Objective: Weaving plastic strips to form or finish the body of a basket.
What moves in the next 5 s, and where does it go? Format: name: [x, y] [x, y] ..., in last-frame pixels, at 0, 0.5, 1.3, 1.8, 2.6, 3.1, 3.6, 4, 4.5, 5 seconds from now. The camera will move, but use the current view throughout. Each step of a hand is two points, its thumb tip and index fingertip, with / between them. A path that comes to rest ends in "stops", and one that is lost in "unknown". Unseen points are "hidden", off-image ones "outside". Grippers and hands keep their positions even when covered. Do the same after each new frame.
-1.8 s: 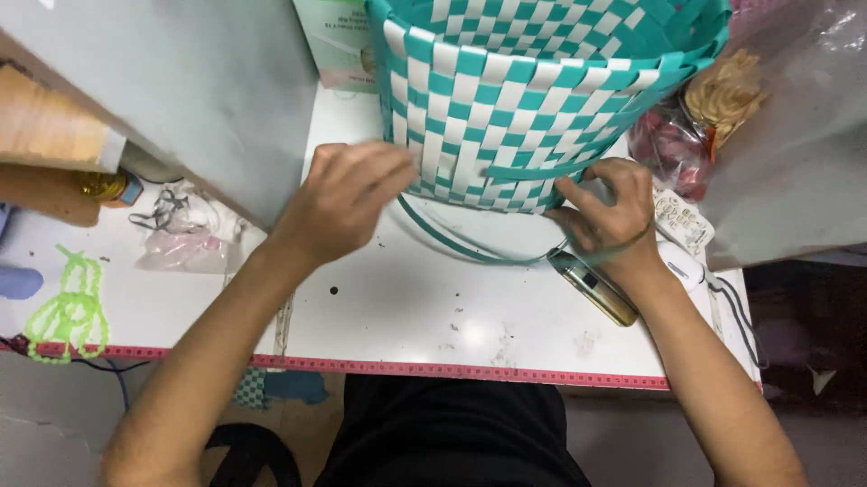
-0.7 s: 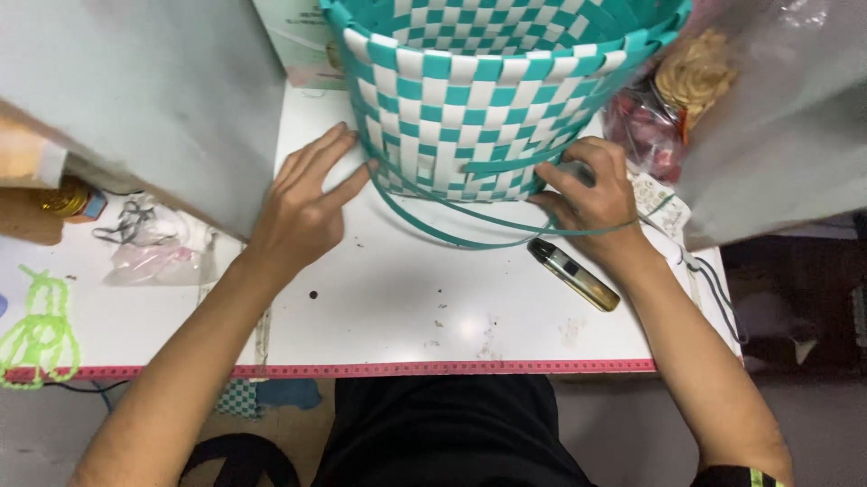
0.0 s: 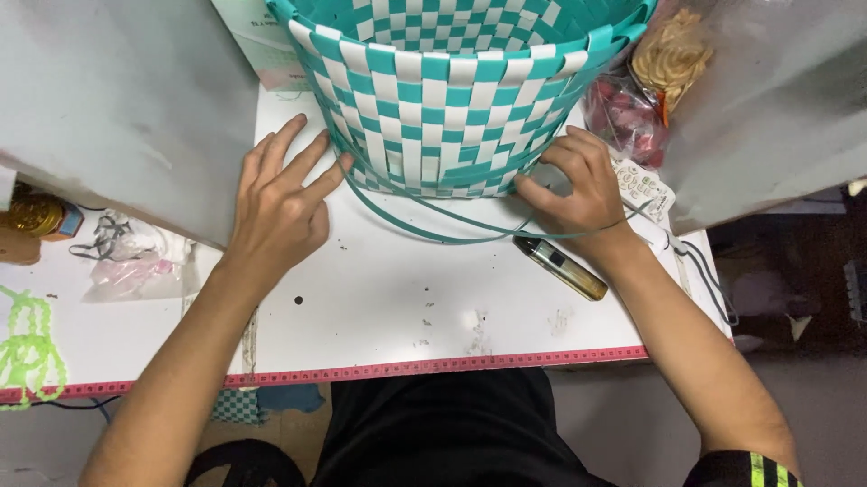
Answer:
teal and white woven basket: [450, 84] [461, 80] [476, 83] [469, 79] [449, 83] [448, 79] [459, 74] [471, 68] [483, 29] [486, 4]
left hand: [306, 189]/[354, 162] [316, 197]/[353, 164] [310, 197]/[352, 172] [321, 203]/[354, 194] [320, 201]/[350, 166] [370, 171]/[325, 129] [360, 177]/[323, 130] [372, 183]/[319, 129] [351, 130]/[313, 98] [344, 109]/[306, 73]
right hand: [509, 182]/[517, 178] [513, 180]/[514, 171] [511, 180]/[521, 169] [511, 171]/[516, 160] [517, 173]/[520, 173] [516, 187]/[530, 168] [518, 189]/[541, 164] [567, 170]/[599, 136] [601, 147]/[630, 111] [594, 134]/[644, 102]

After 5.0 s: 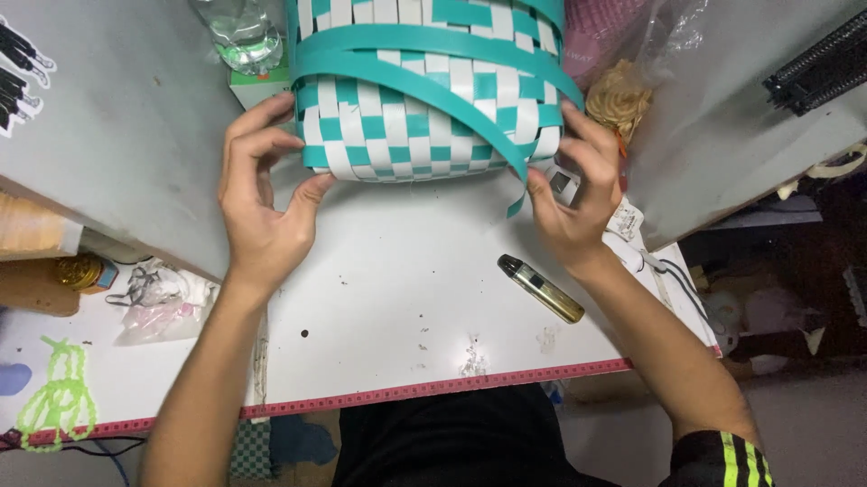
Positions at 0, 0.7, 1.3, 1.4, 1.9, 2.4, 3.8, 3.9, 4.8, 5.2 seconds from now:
left hand: [327, 166]/[297, 143] [319, 174]/[288, 162] [325, 186]/[304, 183] [325, 190]/[305, 187] [325, 198]/[304, 186] [329, 192]/[301, 159] [336, 193]/[316, 171] [338, 192]/[316, 169] [335, 195]/[320, 184] [334, 190]/[313, 174]
right hand: [530, 170]/[563, 143] [497, 176]/[517, 151] [518, 161]/[526, 177] [516, 162]/[526, 177] [524, 155]/[527, 176] [525, 164]/[535, 176] [506, 178]/[531, 153] [508, 176]/[533, 154] [509, 179]/[532, 166] [502, 181]/[527, 169]

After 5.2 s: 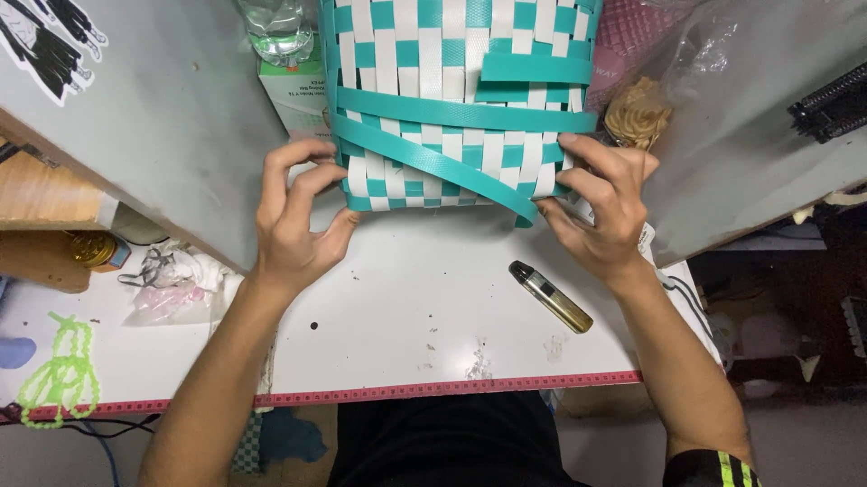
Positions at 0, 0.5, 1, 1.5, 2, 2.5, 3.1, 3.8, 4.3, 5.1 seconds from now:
left hand: [363, 187]/[347, 169] [362, 188]/[347, 173] [363, 193]/[349, 181] [363, 189]/[352, 178] [374, 194]/[327, 155] [381, 208]/[334, 139] [375, 210]/[338, 144] [370, 197]/[349, 148] [377, 204]/[354, 160] [383, 215]/[386, 174]

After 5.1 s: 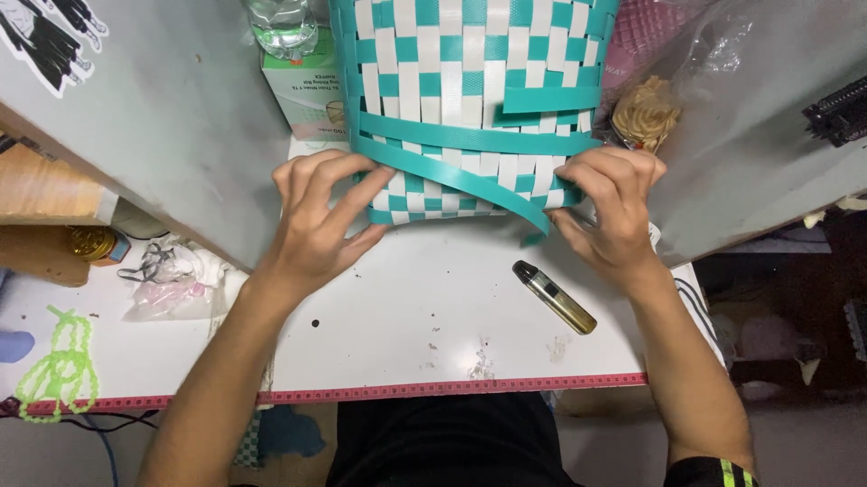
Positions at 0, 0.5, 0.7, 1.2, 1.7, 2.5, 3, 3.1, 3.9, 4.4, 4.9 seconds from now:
teal and white woven basket: [471, 103] [465, 105] [466, 101] [468, 100] [476, 101] [479, 108] [482, 108] [482, 109] [480, 110] [484, 109] [491, 107]
left hand: [388, 214]/[392, 172] [377, 220]/[405, 179] [377, 215]/[403, 175] [381, 201]/[396, 164] [389, 209]/[385, 161] [382, 216]/[378, 176] [380, 218]/[382, 177] [378, 216]/[378, 175] [397, 216]/[388, 165] [398, 211]/[403, 179] [396, 201]/[413, 202]
right hand: [544, 193]/[557, 169] [534, 200]/[539, 174] [535, 197]/[543, 169] [533, 196]/[548, 163] [538, 202]/[555, 175] [540, 206]/[550, 189] [544, 208]/[555, 192] [546, 204]/[556, 191] [546, 207]/[566, 168] [545, 205]/[565, 160] [550, 209]/[574, 165]

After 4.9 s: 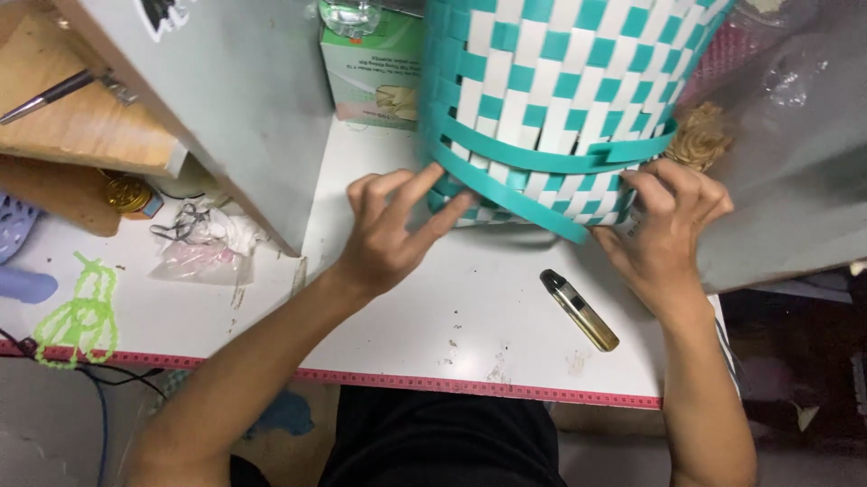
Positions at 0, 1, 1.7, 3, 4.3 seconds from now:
long teal plastic strip: [509, 199] [509, 199] [509, 199] [511, 211] [402, 219]
left hand: [448, 191]/[469, 193] [466, 227]/[426, 136] [461, 233]/[425, 111] [466, 189]/[458, 172] [343, 262]/[393, 217]
right hand: [594, 219]/[631, 178] [620, 209]/[658, 171] [608, 202]/[657, 165] [622, 200]/[654, 168] [627, 194]/[659, 162]

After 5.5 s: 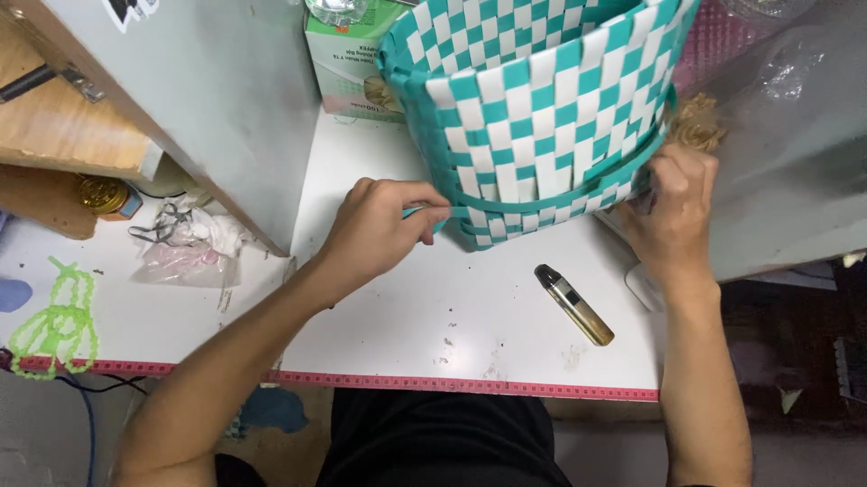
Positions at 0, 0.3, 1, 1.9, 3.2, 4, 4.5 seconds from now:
long teal plastic strip: [428, 214] [435, 214] [441, 215] [444, 226] [456, 205] stops
left hand: [443, 207]/[449, 220] [468, 210]/[449, 227] [473, 205]/[477, 204] [442, 222]/[472, 204] [445, 198]/[452, 203] [455, 198]/[454, 201] [457, 199]/[456, 203]
right hand: [628, 179]/[652, 162] [623, 176]/[654, 163] [618, 178]/[655, 160] [612, 179]/[657, 161] [612, 180]/[651, 162] [612, 185]/[650, 163] [607, 187]/[649, 166]

